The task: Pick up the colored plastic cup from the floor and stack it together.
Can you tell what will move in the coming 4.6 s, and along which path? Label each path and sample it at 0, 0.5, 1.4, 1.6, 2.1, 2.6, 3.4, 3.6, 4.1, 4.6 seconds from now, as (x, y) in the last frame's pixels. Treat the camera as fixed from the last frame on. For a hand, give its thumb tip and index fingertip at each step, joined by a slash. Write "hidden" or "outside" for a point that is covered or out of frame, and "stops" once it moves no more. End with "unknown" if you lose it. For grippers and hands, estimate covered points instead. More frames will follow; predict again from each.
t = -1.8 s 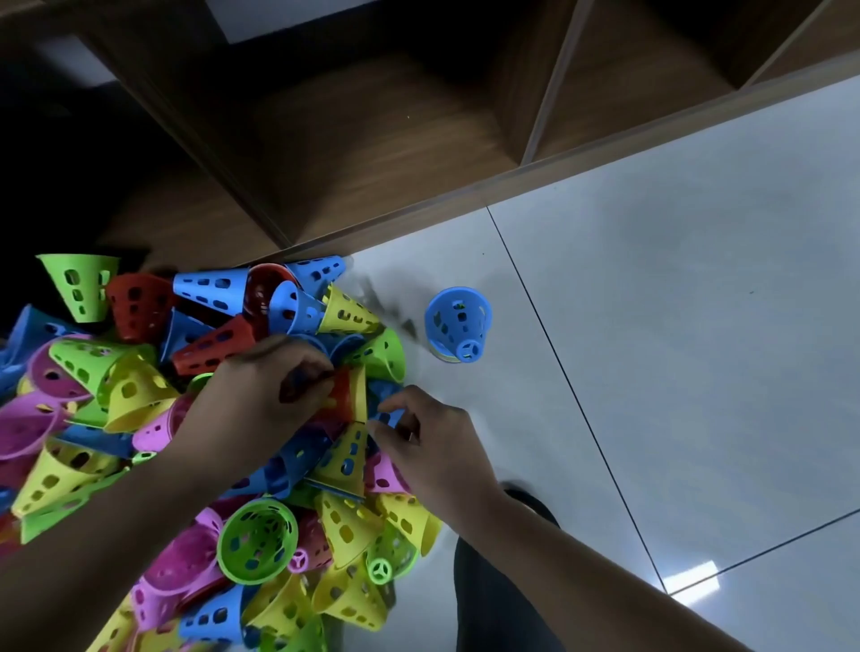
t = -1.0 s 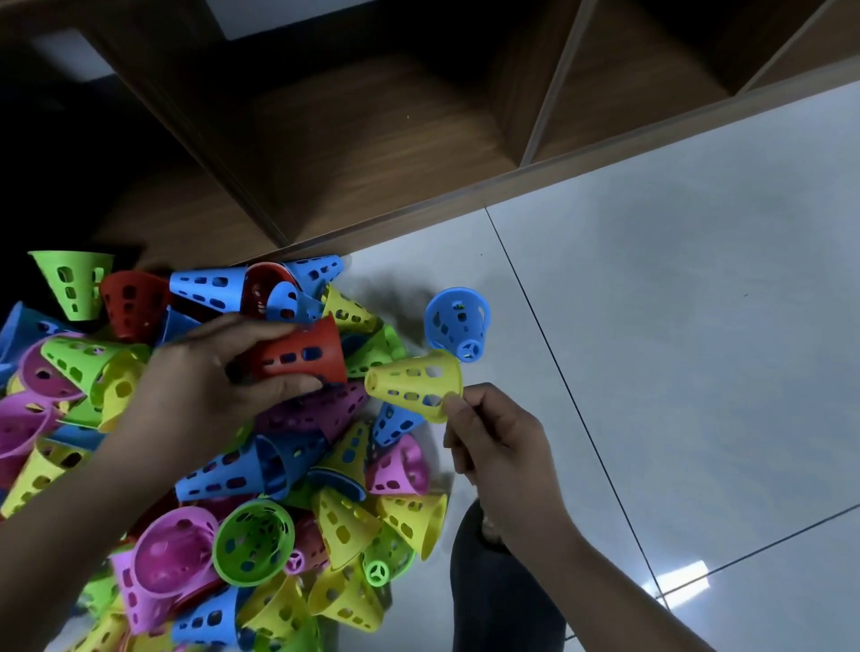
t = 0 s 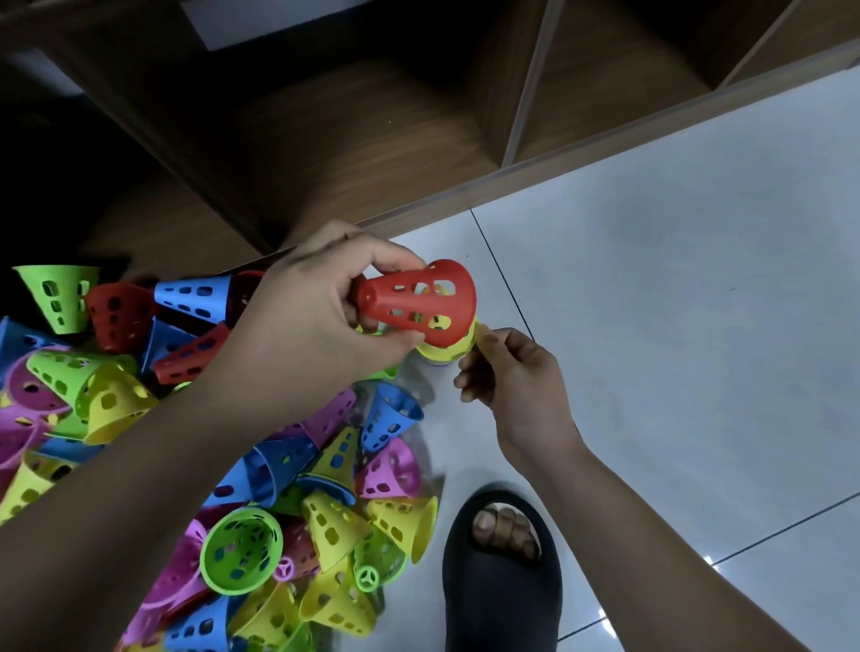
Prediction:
red plastic cup: (419, 301) (438, 327) (438, 327) hidden hidden hidden hidden hidden hidden hidden
blue plastic cup: (388, 414) (388, 414) (385, 384) (413, 332) (439, 325) (428, 351) stops
green plastic cup: (383, 372) (383, 372) (363, 333) (349, 293) (369, 269) (442, 319) stops
pink plastic cup: (390, 470) (390, 470) (390, 470) (390, 470) (390, 470) (382, 466) (401, 422) (417, 412) (459, 356) (496, 286)
yellow plastic cup: (335, 461) (335, 461) (335, 461) (335, 461) (335, 461) (335, 461) (359, 447) (364, 444) (355, 426) (377, 350)
left hand: (418, 340)/(418, 265) (404, 338)/(412, 278) (349, 329)/(351, 331) (320, 303)/(323, 312) (327, 280)/(345, 312) (395, 326)/(405, 346) (377, 436)/(359, 401) (377, 447)/(360, 415) (371, 402)/(361, 380) (381, 329)/(363, 299)
right hand: (484, 334)/(473, 354) (441, 402)/(435, 411) (433, 383)/(430, 391) (466, 345)/(458, 361) (465, 354)/(460, 359) (392, 477)/(407, 473) (431, 431)/(447, 457) (461, 417)/(469, 446) (513, 364)/(507, 396) (514, 308)/(509, 325)

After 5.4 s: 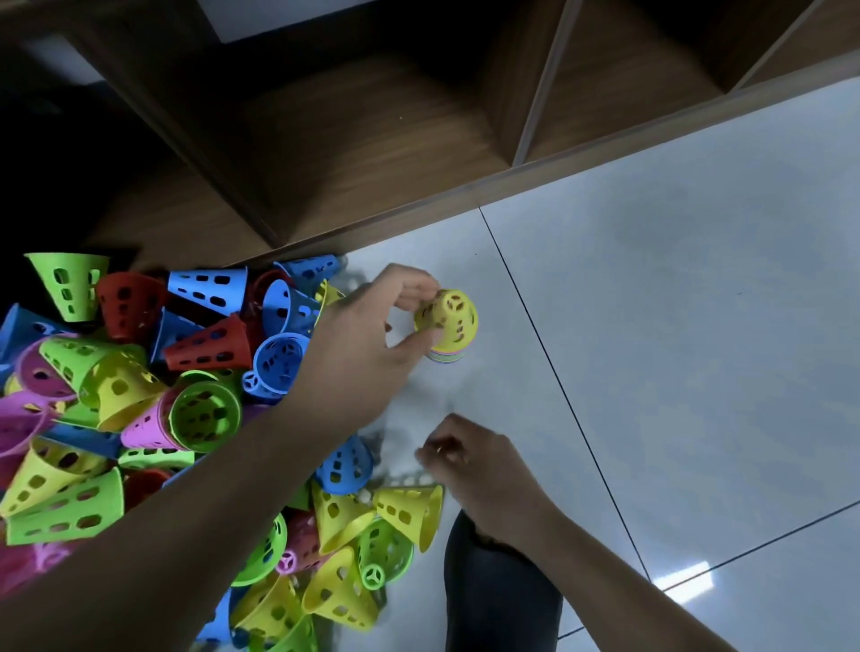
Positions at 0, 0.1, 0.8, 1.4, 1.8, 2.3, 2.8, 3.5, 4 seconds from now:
yellow plastic cup: (411, 512) (411, 512) (400, 523) (421, 456) (456, 333) (447, 330) (447, 330) hidden hidden
blue plastic cup: (345, 465) (345, 465) (348, 452) (356, 462) (354, 448) (361, 429) (436, 286) (448, 318) (447, 319)
green plastic cup: (383, 554) (383, 554) (383, 554) (383, 554) (383, 554) (383, 554) (383, 554) (389, 551) (412, 480)
yellow plastic cup: (341, 519) (341, 519) (341, 519) (341, 519) (341, 519) (341, 519) (341, 519) (341, 519) (356, 501)
left hand: (438, 332)/(434, 293) (418, 353)/(419, 314) (352, 450)/(350, 404) (377, 437)/(375, 398) (357, 466)/(357, 423) (363, 420)/(358, 397) (419, 294)/(403, 270) (440, 327)/(451, 282) (387, 478)/(372, 425)
right hand: (422, 453)/(434, 459) (409, 487)/(431, 479) (413, 510)/(461, 528) (454, 443)/(461, 470) (501, 341)/(495, 366) (486, 345)/(473, 360) (388, 522)/(411, 502) (370, 588)/(393, 540) (395, 499)/(410, 467)

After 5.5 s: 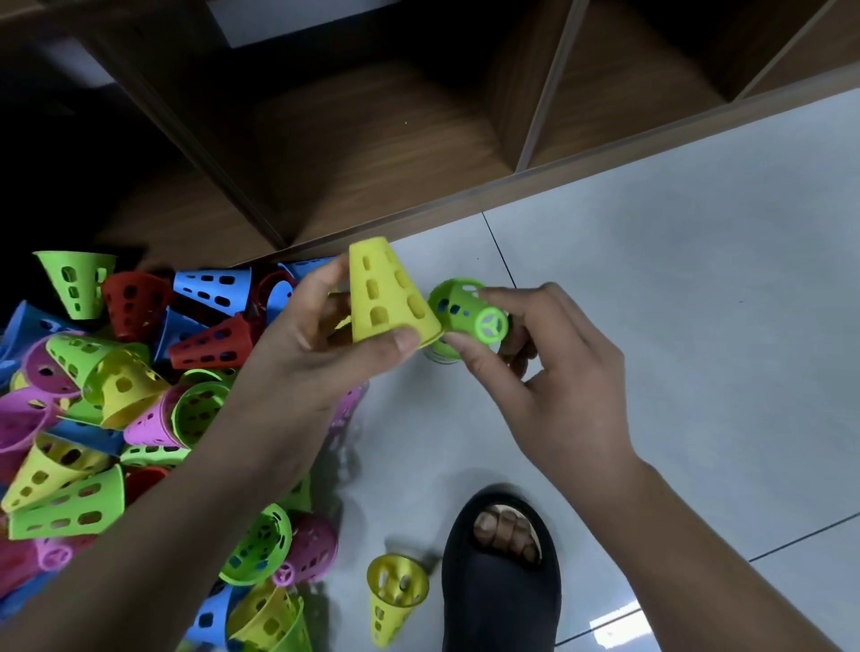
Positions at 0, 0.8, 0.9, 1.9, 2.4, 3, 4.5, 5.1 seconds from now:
yellow plastic cup: (388, 296) (449, 320) (447, 317) (447, 317) (447, 317) hidden hidden hidden
yellow plastic cup: (395, 594) (395, 594) (395, 594) (366, 546) (424, 352) (457, 327) hidden hidden
pink plastic cup: (348, 402) hidden hidden (338, 399) (323, 320) (434, 260) (448, 311) (448, 311)
blue plastic cup: hidden hidden hidden hidden (376, 425) (376, 425) (359, 477) (400, 332)
blue plastic cup: (291, 360) (291, 360) (291, 360) (291, 360) (291, 360) (291, 360) (334, 368) (306, 310)
left hand: (410, 342)/(386, 264) (452, 350)/(439, 290) (420, 366)/(414, 313) (339, 428)/(319, 381) (332, 336)/(298, 271) (437, 281)/(412, 240) (359, 387)/(321, 347) (336, 336)/(283, 283)
right hand: (465, 336)/(488, 305) (448, 409)/(460, 399) (418, 464)/(434, 447) (389, 541)/(401, 538) (479, 360)/(469, 378) (495, 331)/(486, 343) (380, 470)/(394, 484) (458, 336)/(457, 366)

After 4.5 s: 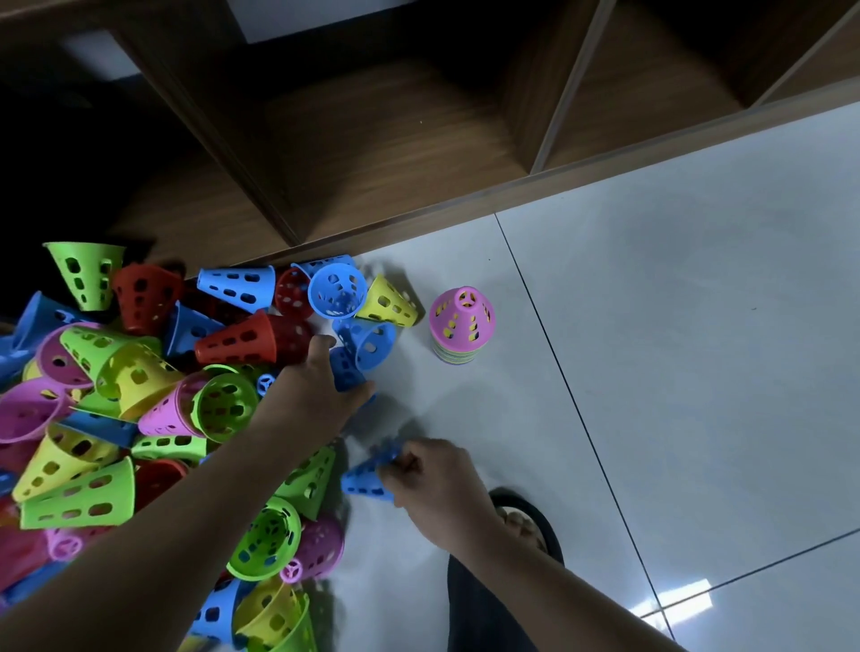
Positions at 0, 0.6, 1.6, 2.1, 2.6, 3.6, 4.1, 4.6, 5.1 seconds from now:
blue plastic cup: (372, 475) (432, 331) hidden hidden hidden hidden hidden hidden hidden
blue plastic cup: (347, 366) (327, 306) (454, 319) (454, 319) (454, 319) (454, 319) (454, 319) hidden hidden
blue plastic cup: (368, 341) (368, 341) (368, 341) (337, 355) (351, 353) (336, 384) (380, 275) (466, 303) (457, 319)
yellow plastic cup: (387, 302) (387, 302) (387, 302) (387, 302) (372, 327) (386, 334) (476, 292) (436, 322) hidden
left hand: (369, 385)/(332, 344) (353, 333)/(300, 279) (370, 365)/(365, 336) (366, 352)/(336, 335) (359, 345)/(350, 318) (368, 370)/(340, 305) (403, 273)/(328, 190) (478, 312)/(456, 246) (367, 323)/(348, 298)
right hand: (390, 468)/(404, 483) (474, 337)/(472, 366) (449, 388)/(442, 398) (368, 363)/(390, 293) (386, 363)/(393, 347) (403, 359)/(416, 343) (477, 309)/(502, 275) (457, 359)/(490, 302) (457, 361)/(493, 310)

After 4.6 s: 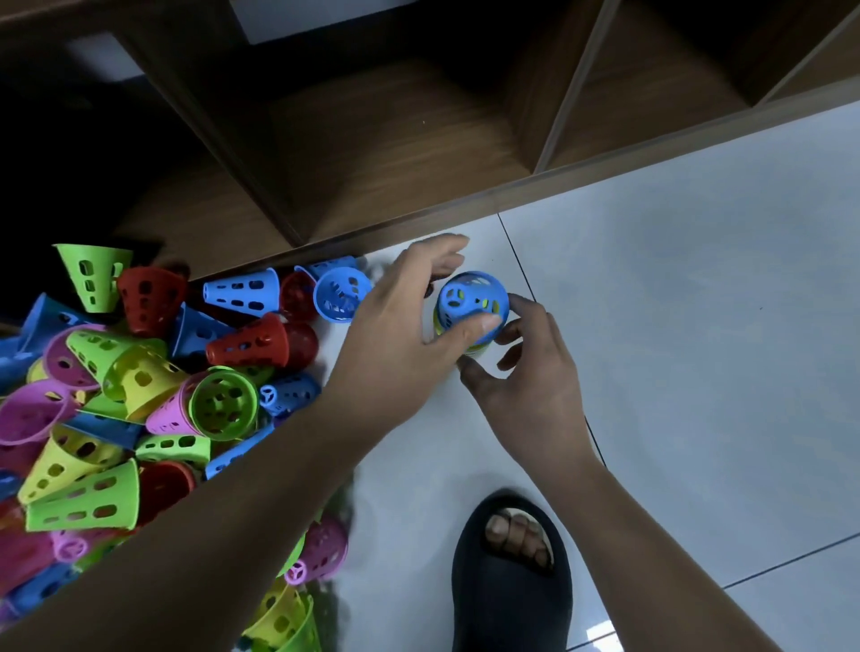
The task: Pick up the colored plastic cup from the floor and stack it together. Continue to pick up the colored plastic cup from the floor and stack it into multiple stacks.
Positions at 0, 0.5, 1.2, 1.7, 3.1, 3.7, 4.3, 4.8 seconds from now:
blue plastic cup: (472, 305) (462, 321) (462, 321) (462, 321) hidden hidden hidden hidden
blue plastic cup: (343, 293) (351, 296) (391, 227) (463, 274) (401, 212) stops
green plastic cup: (272, 543) (272, 543) (272, 543) (272, 543) (272, 543) (254, 538) (269, 534) (273, 524)
blue plastic cup: (223, 616) (223, 616) (223, 616) (223, 616) (223, 616) (223, 616) outside outside
left hand: (483, 314)/(461, 247) (371, 325)/(352, 299) (340, 241)/(350, 243) (406, 289)/(420, 299) (284, 306)/(280, 283) (193, 555)/(178, 530) outside outside
right hand: (462, 361)/(495, 303) (461, 362)/(498, 311) (451, 387)/(481, 326) (445, 389)/(477, 326) (381, 333)/(407, 293) (265, 550)/(289, 520) (260, 587)/(290, 538) (301, 520)/(305, 521)

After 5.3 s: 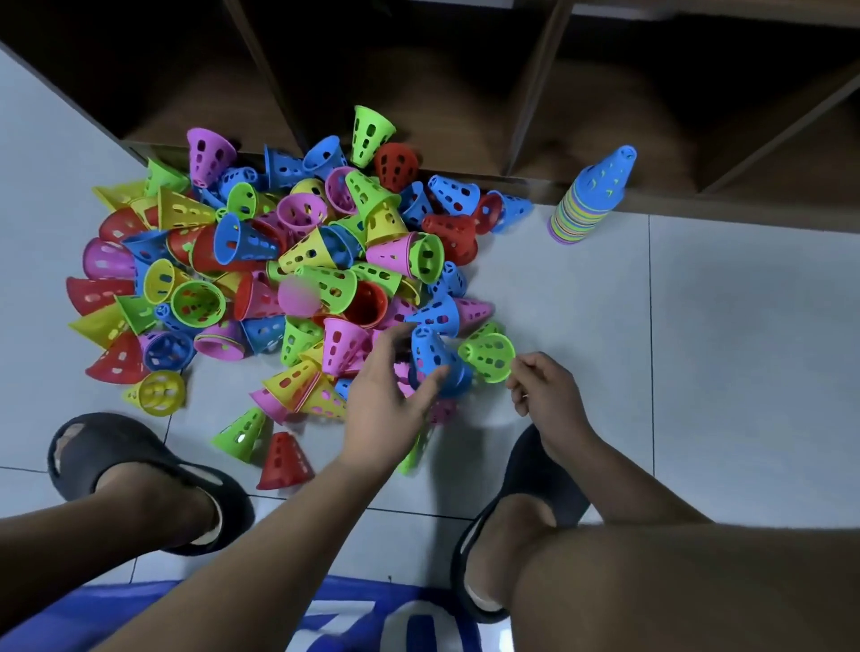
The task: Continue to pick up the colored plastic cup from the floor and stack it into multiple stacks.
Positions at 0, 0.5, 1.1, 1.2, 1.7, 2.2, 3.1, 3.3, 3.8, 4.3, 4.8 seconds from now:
blue plastic cup: (435, 358) (519, 334) (555, 300) (555, 300) (555, 300) (555, 300) (555, 300) hidden hidden hidden hidden
green plastic cup: (478, 334) (478, 334) (478, 334) (478, 334) (490, 323) (493, 323) (541, 292) (537, 307) hidden hidden hidden
red cup with blue cup nested inside: hidden (464, 359) (459, 370) (465, 372) (469, 386) (466, 383) (475, 312) (504, 297) (530, 303) stops
blue plastic cup: (435, 316) (435, 316) (435, 316) (435, 316) (435, 316) (435, 316) hidden hidden hidden (447, 333) (450, 340)
left hand: (446, 368)/(417, 330) (498, 363)/(486, 321) (469, 388)/(448, 337) (468, 393)/(450, 340) (472, 401)/(465, 350) (478, 404)/(464, 355) (495, 341)/(467, 296) (518, 329)/(498, 279) (520, 318)/(513, 260) (450, 350)/(444, 308) (452, 360)/(442, 317)
right hand: (516, 365)/(510, 376) (528, 361)/(520, 367) (550, 359)/(547, 362) (530, 353)/(534, 369) (469, 334)/(515, 327) (475, 334)/(511, 335) (527, 309)/(546, 296) (526, 329)/(544, 307) (517, 356)/(523, 358) (470, 314)/(478, 283) (462, 319)/(478, 328)

